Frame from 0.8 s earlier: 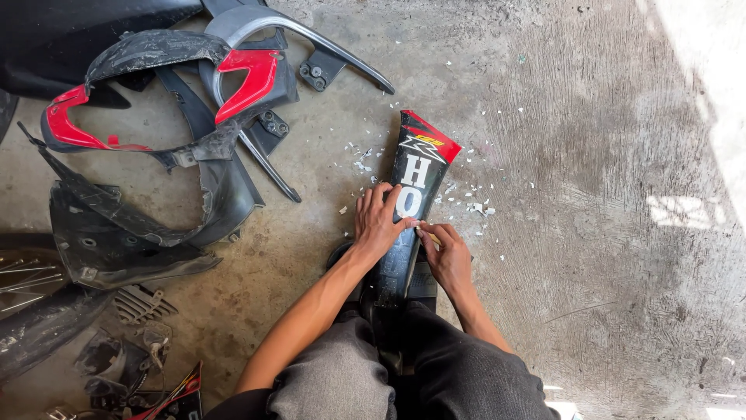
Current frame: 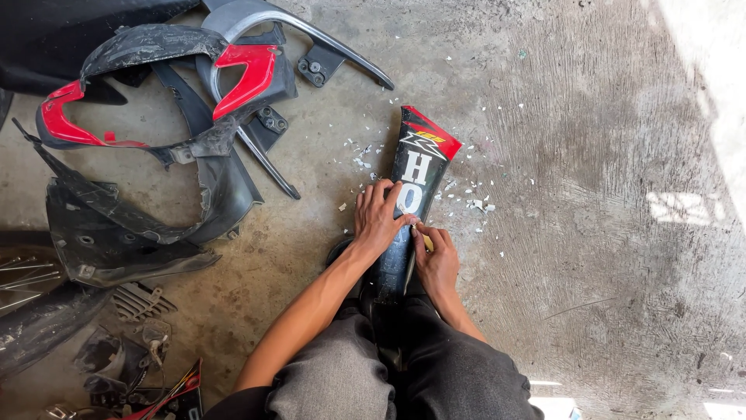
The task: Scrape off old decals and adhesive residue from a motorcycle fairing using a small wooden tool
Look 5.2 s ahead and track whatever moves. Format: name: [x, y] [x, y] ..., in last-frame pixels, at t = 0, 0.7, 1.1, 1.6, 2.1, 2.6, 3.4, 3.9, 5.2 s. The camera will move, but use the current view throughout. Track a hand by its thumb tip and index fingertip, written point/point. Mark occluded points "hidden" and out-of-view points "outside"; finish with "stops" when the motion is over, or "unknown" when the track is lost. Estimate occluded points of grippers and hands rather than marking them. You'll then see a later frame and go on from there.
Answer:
small wooden scraper: [425, 239] [420, 239] [419, 240] [419, 238] [419, 237] [419, 236] [410, 201] [416, 206] [437, 216]
left hand: [418, 219]/[399, 184] [417, 220]/[401, 183] [418, 219]/[402, 183] [418, 217]/[401, 183] [418, 216]/[401, 182] [420, 216]/[402, 182] [411, 233]/[399, 188] stops
right hand: [414, 233]/[416, 231] [409, 233]/[414, 233] [409, 231]/[413, 233] [408, 230]/[412, 231] [407, 229]/[412, 230] [411, 228]/[416, 229] [409, 210]/[417, 217] [411, 213]/[417, 210] [416, 212]/[424, 212]

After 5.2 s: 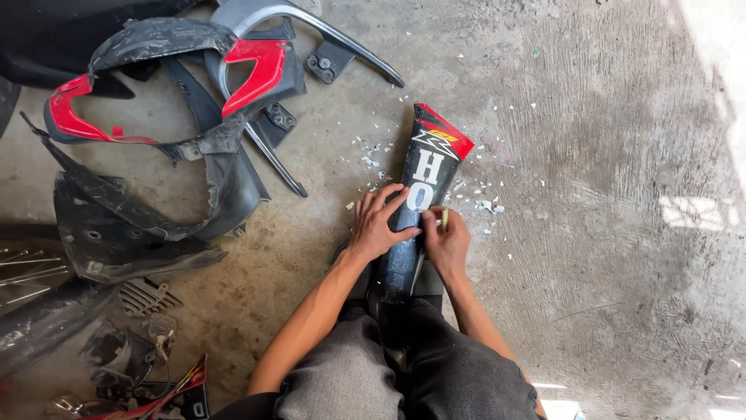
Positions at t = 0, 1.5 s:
small wooden scraper: [444, 218] [430, 228]
right hand: [424, 214]/[431, 214] [428, 231]/[437, 219]

